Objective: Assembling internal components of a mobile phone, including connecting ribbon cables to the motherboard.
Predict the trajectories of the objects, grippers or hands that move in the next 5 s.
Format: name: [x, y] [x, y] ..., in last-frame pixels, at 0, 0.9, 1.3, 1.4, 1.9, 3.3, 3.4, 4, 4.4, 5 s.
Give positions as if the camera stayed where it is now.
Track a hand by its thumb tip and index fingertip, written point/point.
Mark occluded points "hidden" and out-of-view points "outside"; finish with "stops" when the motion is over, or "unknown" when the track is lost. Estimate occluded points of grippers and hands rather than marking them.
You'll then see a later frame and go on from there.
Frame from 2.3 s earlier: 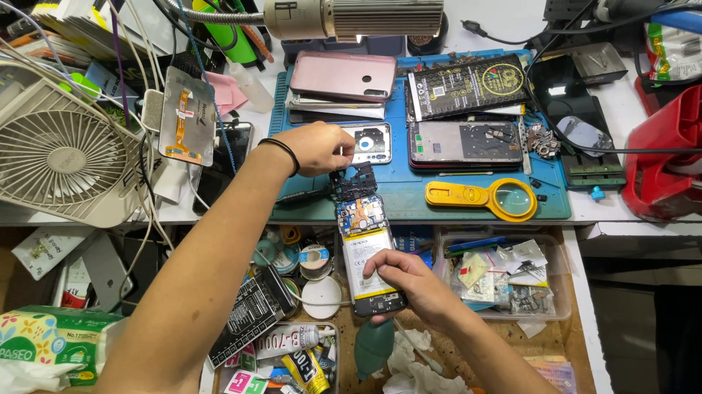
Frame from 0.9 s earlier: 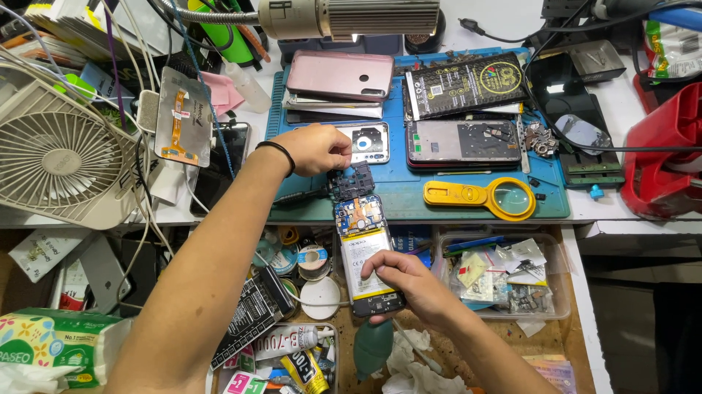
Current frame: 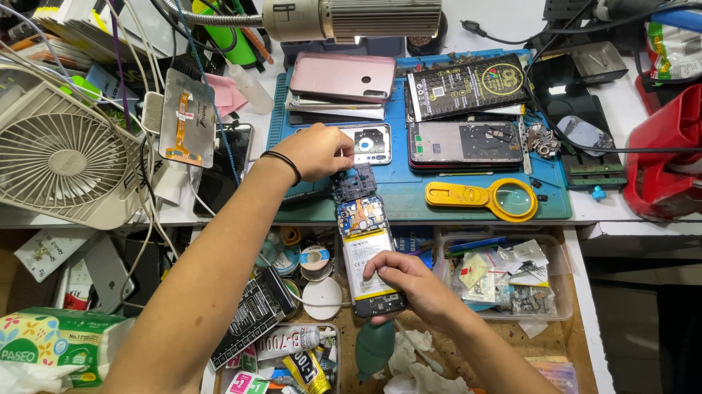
opened Oppo smartphone with exposed battery: [369, 254] [368, 253] [367, 253] [368, 254] [365, 254] [399, 278] [399, 278] [397, 282] stops
left hand: [350, 163]/[343, 170] [299, 234]/[301, 234] [309, 240]/[309, 232] [307, 229]/[307, 219] [303, 217]/[303, 208] [369, 301]/[363, 248] [369, 303]/[363, 248] [366, 300]/[365, 252] [367, 305]/[365, 255] [367, 310]/[366, 258]
right hand: [377, 269]/[368, 278] [377, 271]/[368, 279] [374, 267]/[383, 216] [375, 267]/[397, 213] [376, 270]/[389, 217] [441, 228]/[368, 253] [439, 228]/[370, 251] [434, 231]/[365, 263] [438, 239]/[368, 259] [438, 243]/[369, 259]

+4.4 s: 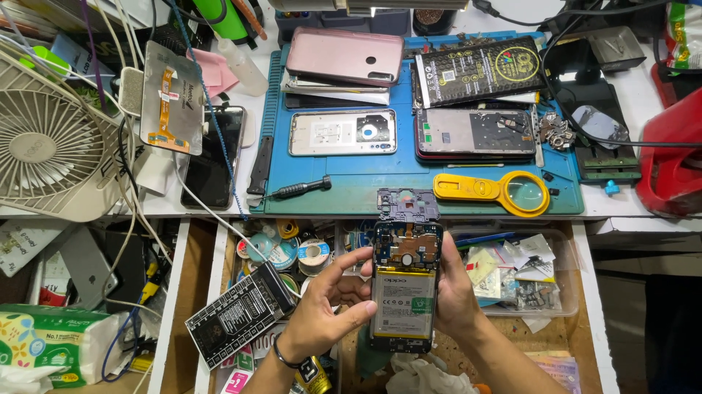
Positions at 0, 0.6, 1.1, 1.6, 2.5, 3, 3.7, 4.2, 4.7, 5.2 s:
opened Oppo smartphone with exposed battery: [406, 283] [405, 286] [402, 284] [401, 281] [401, 269] stops
left hand: [373, 306]/[370, 252] [373, 311]/[371, 255] [373, 305]/[368, 250] [370, 298]/[364, 241] [365, 283]/[353, 237] [352, 272]/[347, 237] [353, 277]/[354, 249] [410, 289]/[417, 251] stops
right hand: [449, 236]/[374, 257] [451, 241]/[376, 257] [440, 230]/[370, 252] [440, 227]/[369, 248] [444, 231]/[368, 251] [447, 228]/[379, 244] [446, 230]/[371, 249] [440, 234]/[381, 251] [440, 231]/[382, 239] [437, 233]/[388, 249]

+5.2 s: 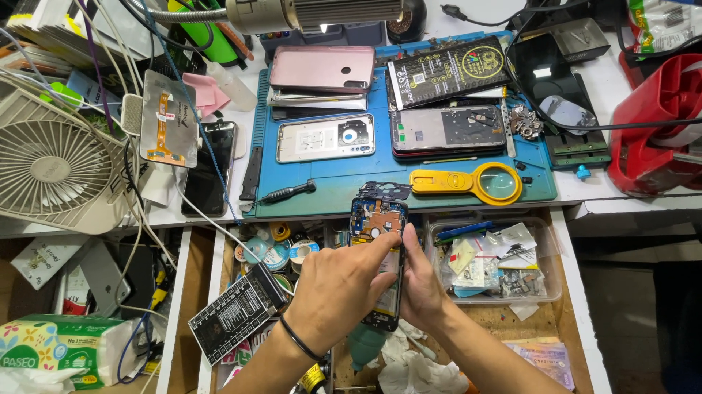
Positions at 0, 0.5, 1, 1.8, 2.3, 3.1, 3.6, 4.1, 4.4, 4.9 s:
opened Oppo smartphone with exposed battery: [378, 260] [380, 259] [380, 259] [385, 253] [395, 241] [400, 242] stops
left hand: [390, 280]/[393, 237] [394, 277]/[395, 234] [393, 275]/[392, 238] [378, 272]/[369, 243] [405, 292]/[393, 257] [397, 283]/[391, 258] [394, 268]/[391, 272] [403, 279]/[399, 281] [406, 283]/[400, 265] [408, 281]/[405, 286]
right hand: [410, 224]/[366, 242] [412, 222]/[367, 234] [411, 222]/[367, 240] [422, 218]/[359, 234] [441, 221]/[367, 230] [446, 230]/[374, 226] [446, 234]/[374, 228] [451, 232]/[379, 232] stops

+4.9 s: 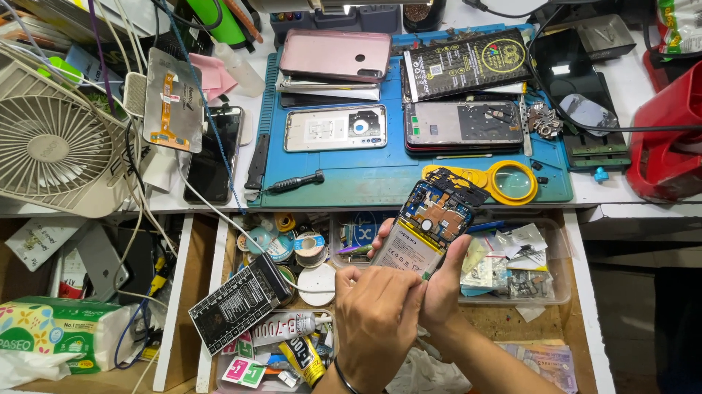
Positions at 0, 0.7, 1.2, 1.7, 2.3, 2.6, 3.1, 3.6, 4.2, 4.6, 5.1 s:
left hand: [423, 282]/[420, 286] [419, 285]/[413, 288] [424, 280]/[421, 273] [425, 277]/[422, 279] [421, 276]/[420, 273] [429, 271]/[426, 272] [430, 267]/[426, 271] [433, 265]/[428, 269] [429, 279]/[432, 271] [425, 281]/[425, 269] [423, 266]/[410, 257]
right hand: [471, 238]/[391, 234] [466, 237]/[387, 236] [466, 247]/[393, 226] [468, 248]/[397, 229] [468, 241]/[397, 226] [468, 252]/[400, 226] [470, 241]/[399, 226] [464, 245]/[395, 228] [439, 248]/[400, 215] [442, 260]/[392, 219] [440, 256]/[405, 229]

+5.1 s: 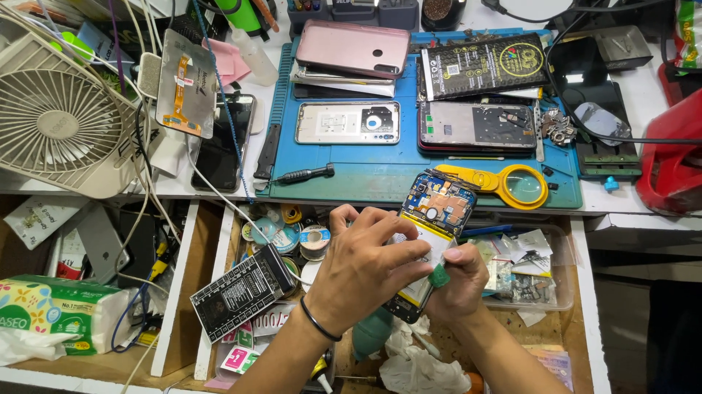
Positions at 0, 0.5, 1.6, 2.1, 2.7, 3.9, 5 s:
opened Oppo smartphone with exposed battery: [426, 243] [419, 249] [421, 245] [419, 239] [415, 241] [412, 241] [405, 253]
left hand: [435, 262]/[422, 253] [427, 251]/[420, 252] [422, 255]/[419, 251] [421, 254]/[417, 264] [407, 248]/[404, 261] [408, 248]/[406, 255] [390, 240]/[391, 243]
right hand: [448, 254]/[413, 226] [443, 256]/[408, 230] [440, 253]/[403, 227] [436, 256]/[399, 225] [433, 254]/[405, 238] [430, 256]/[409, 253] [426, 256]/[392, 254]

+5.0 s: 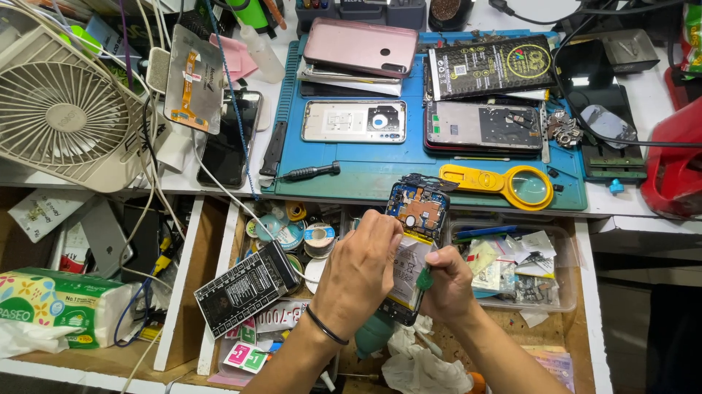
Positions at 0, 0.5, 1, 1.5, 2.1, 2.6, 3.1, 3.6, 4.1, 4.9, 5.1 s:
opened Oppo smartphone with exposed battery: [409, 252] [409, 249] [424, 241] [427, 238] [428, 240] [427, 238] [425, 242] [428, 239] [427, 240] [402, 252] [400, 253]
left hand: [395, 238]/[396, 241] [384, 232]/[385, 237] [350, 214]/[352, 215] [337, 194]/[339, 194] [417, 312]/[412, 262] [424, 288]/[428, 273] [419, 288]/[424, 276] [431, 286]/[423, 277] [447, 299]/[427, 266] [410, 269]/[392, 272] [407, 267]/[384, 275]
right hand: [430, 254]/[396, 252] [434, 251]/[389, 238] [460, 246]/[395, 216] [464, 247]/[396, 212] [461, 240]/[402, 209] [456, 242]/[416, 217] [452, 247]/[410, 221] [453, 246]/[413, 217] [451, 250]/[411, 214] [408, 286]/[373, 230] [406, 287]/[375, 230]

